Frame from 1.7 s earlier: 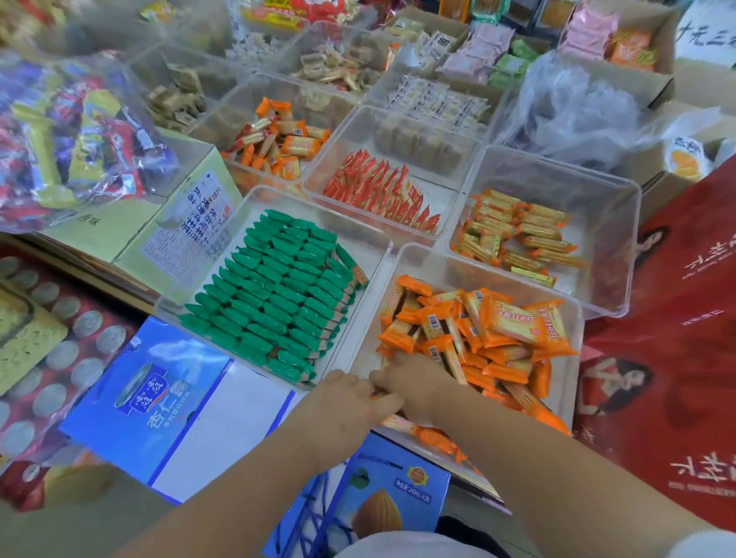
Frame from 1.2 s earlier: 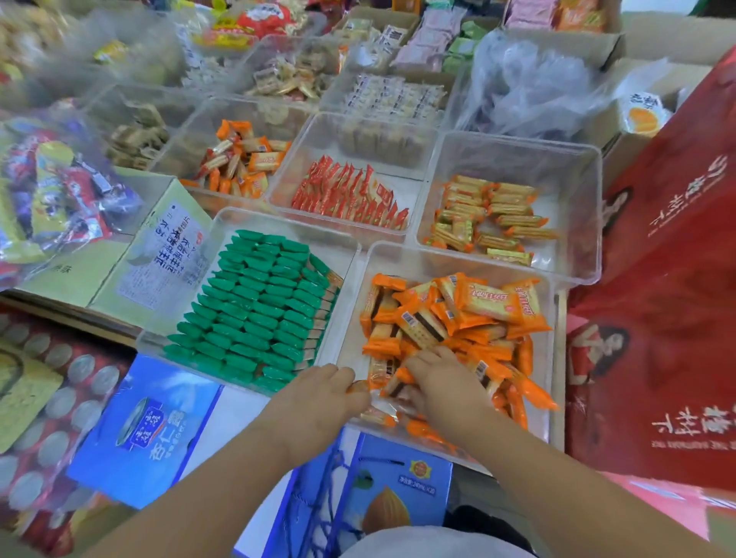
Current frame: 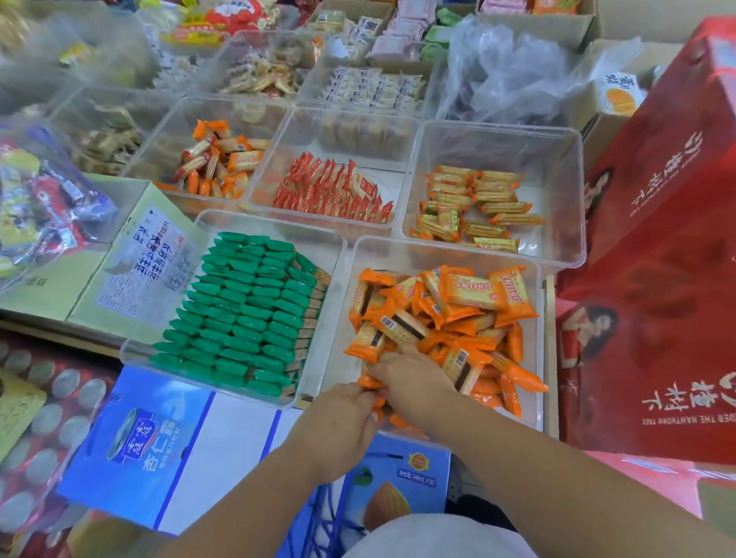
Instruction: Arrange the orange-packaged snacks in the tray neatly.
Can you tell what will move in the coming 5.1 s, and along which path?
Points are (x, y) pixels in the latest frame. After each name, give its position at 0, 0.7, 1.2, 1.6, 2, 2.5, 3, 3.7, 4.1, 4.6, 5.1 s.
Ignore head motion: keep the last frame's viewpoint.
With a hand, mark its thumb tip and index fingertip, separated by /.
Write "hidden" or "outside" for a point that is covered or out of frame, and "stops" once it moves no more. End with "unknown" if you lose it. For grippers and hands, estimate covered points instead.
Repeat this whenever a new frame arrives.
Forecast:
orange snack packet with barcode: (400, 328) (400, 328) (400, 328) (392, 291) (403, 296) (403, 296) (403, 296) (405, 283) (416, 285) (385, 327) (385, 327)
left hand: (374, 409)/(380, 401) (373, 409)/(371, 382) (375, 409)/(373, 360) (377, 408)/(375, 375) (372, 415)/(370, 378) (373, 412)/(373, 371) (381, 396)/(375, 372) (376, 402)/(370, 371) (387, 396)/(387, 373) (357, 408)/(356, 395) (360, 391)/(331, 337)
right hand: (384, 379)/(372, 375) (391, 371)/(366, 350) (375, 377)/(360, 369) (388, 326)/(367, 289) (373, 343)/(359, 343) (372, 357)/(346, 356) (379, 359)/(363, 353) (389, 344)/(382, 342) (388, 336)/(386, 331) (358, 362)/(370, 358) (351, 367)/(356, 343)

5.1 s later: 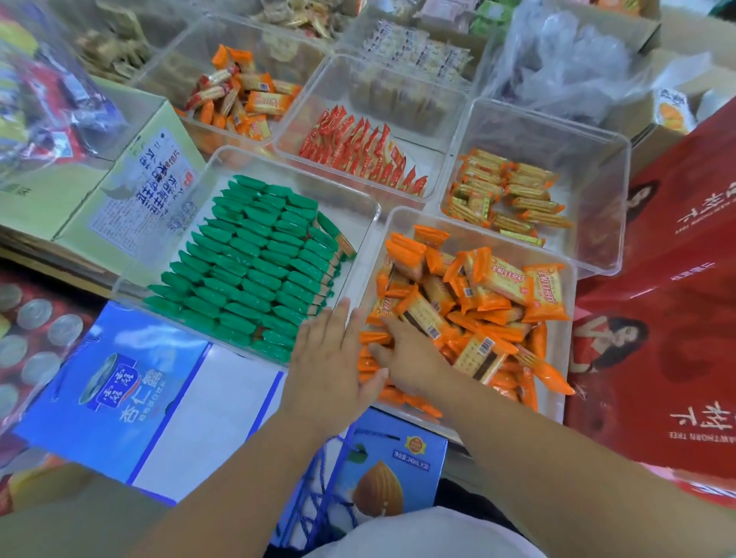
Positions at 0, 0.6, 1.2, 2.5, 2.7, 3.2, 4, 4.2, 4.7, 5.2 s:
orange snack packet with barcode: (423, 316) (423, 316) (423, 316) (418, 321) (441, 340) hidden hidden hidden hidden hidden
left hand: (381, 368)/(356, 307) (365, 380)/(348, 321) (362, 378)/(346, 323) (399, 372)/(393, 327) (399, 371)/(391, 332) (396, 373)/(386, 339) (392, 371)/(380, 348) stops
right hand: (369, 342)/(374, 318) (388, 320)/(379, 337) (379, 319)/(363, 337) (446, 335)/(440, 340) (473, 340)/(469, 343) (543, 285)/(537, 284) (389, 328)/(383, 307) (384, 323)/(373, 296) (391, 321)/(376, 305) (400, 317)/(394, 302)

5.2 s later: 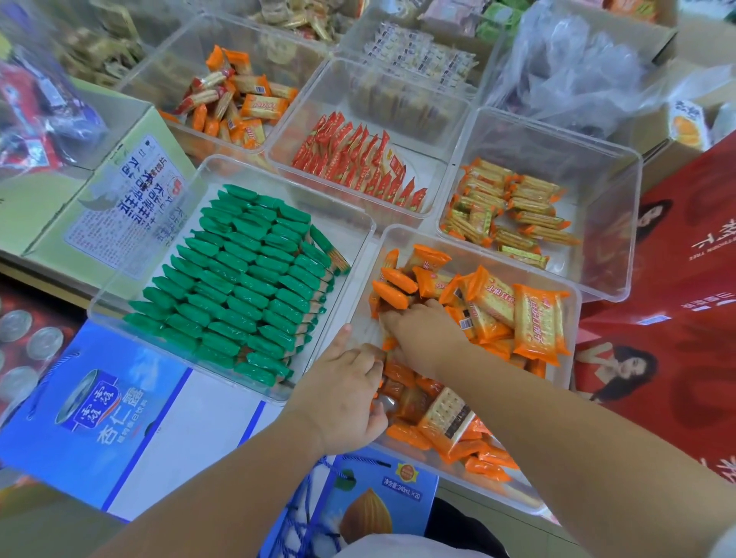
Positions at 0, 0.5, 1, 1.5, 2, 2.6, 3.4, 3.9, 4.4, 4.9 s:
left hand: (380, 406)/(369, 374) (382, 404)/(375, 368) (379, 407)/(379, 361) (381, 408)/(380, 354) (380, 411)/(375, 353) (385, 403)/(386, 339) (387, 402)/(388, 338) (393, 402)/(392, 323) (397, 393)/(387, 323) (396, 396)/(400, 334)
right hand: (393, 340)/(388, 323) (368, 329)/(363, 330) (406, 365)/(400, 340) (407, 359)/(401, 342) (383, 319)/(393, 315) (386, 324)/(398, 317) (393, 327)/(387, 318) (396, 300)/(383, 288) (409, 303)/(390, 287) (399, 294)/(384, 286)

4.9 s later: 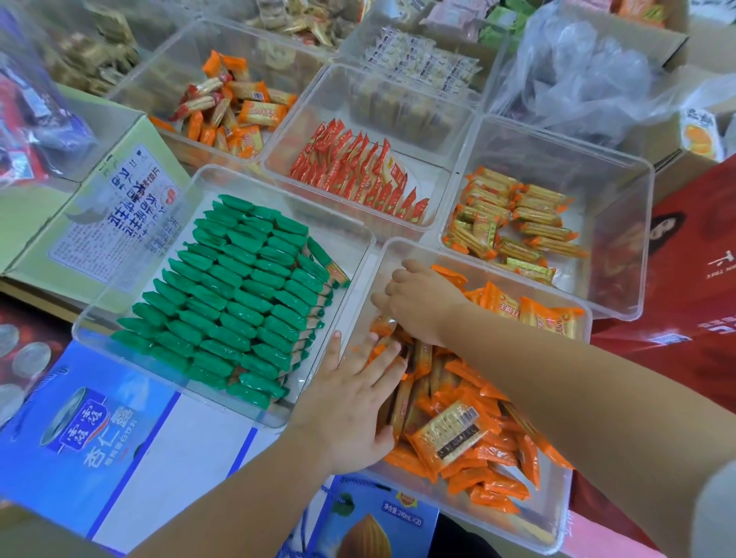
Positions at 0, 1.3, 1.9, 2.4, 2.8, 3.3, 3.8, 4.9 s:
orange snack packet: (383, 324) (396, 314) (396, 314) (387, 318) hidden hidden hidden hidden
left hand: (396, 421)/(401, 354) (392, 427)/(391, 347) (389, 421)/(394, 346) (384, 423)/(387, 353) (385, 420)/(389, 349) (389, 421)/(393, 354) (385, 423)/(384, 352) (389, 423)/(382, 360)
right hand: (400, 310)/(385, 301) (460, 343)/(485, 299) (410, 319)/(407, 303) (384, 310)/(391, 300) (393, 321)/(391, 300) (404, 308)/(395, 303) (395, 349)/(387, 305) (452, 307)/(432, 293)

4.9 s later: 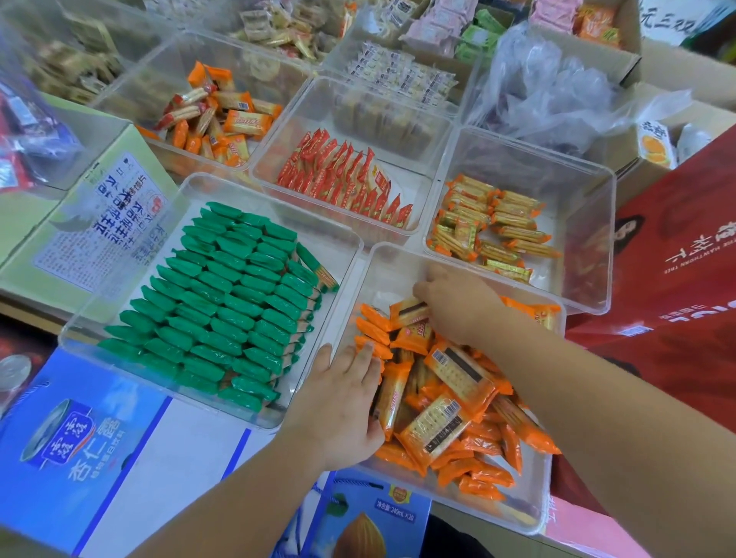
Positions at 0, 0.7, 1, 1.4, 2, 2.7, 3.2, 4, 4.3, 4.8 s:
orange snack packet with barcode: (460, 373) (460, 373) (460, 373) (460, 373) (460, 373) (465, 355) (410, 269) (382, 282) (380, 281) (396, 283)
left hand: (381, 419)/(373, 359) (380, 419)/(370, 360) (379, 418)/(371, 358) (378, 419)/(371, 358) (377, 422)/(370, 362) (405, 358)/(403, 297) (402, 337)/(391, 290) (341, 389)/(336, 332) (343, 385)/(336, 330) (329, 423)/(310, 370)
right hand: (438, 307)/(419, 294) (373, 308)/(391, 305) (397, 345)/(411, 317) (417, 304)/(422, 307) (392, 299)/(391, 293) (453, 379)/(474, 364) (426, 275)/(421, 276) (383, 284)/(389, 288) (383, 276)/(384, 280) (407, 315)/(382, 331)

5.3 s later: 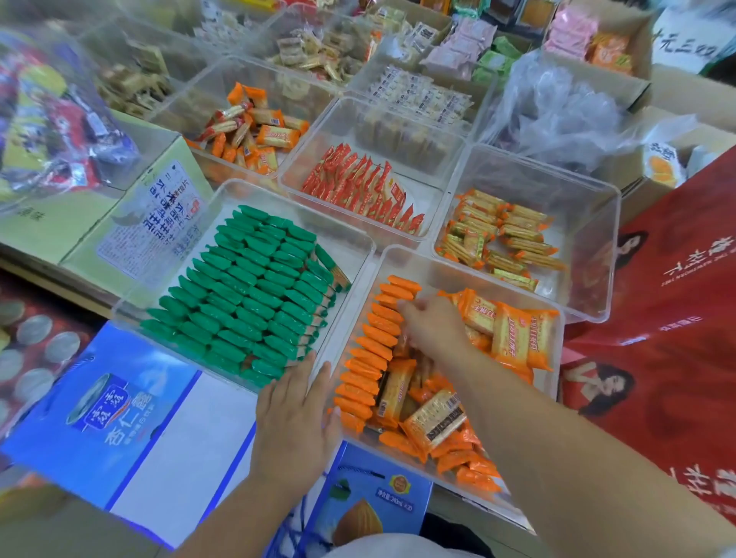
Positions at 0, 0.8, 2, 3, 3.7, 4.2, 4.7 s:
orange snack packet with black-striped label: (435, 420) (435, 420) (435, 390) (440, 368) (408, 357) (332, 363) (324, 363)
left hand: (335, 409)/(324, 373) (344, 419)/(333, 370) (468, 429)/(397, 374) (479, 407)/(438, 380) (446, 396)/(421, 362) (365, 394)/(361, 366) (354, 391)/(356, 367)
right hand: (402, 298)/(405, 320) (426, 370)/(429, 355) (460, 418)/(492, 386) (467, 415)/(519, 372) (435, 458)/(442, 471) (376, 439)/(374, 422) (408, 407)/(401, 410)

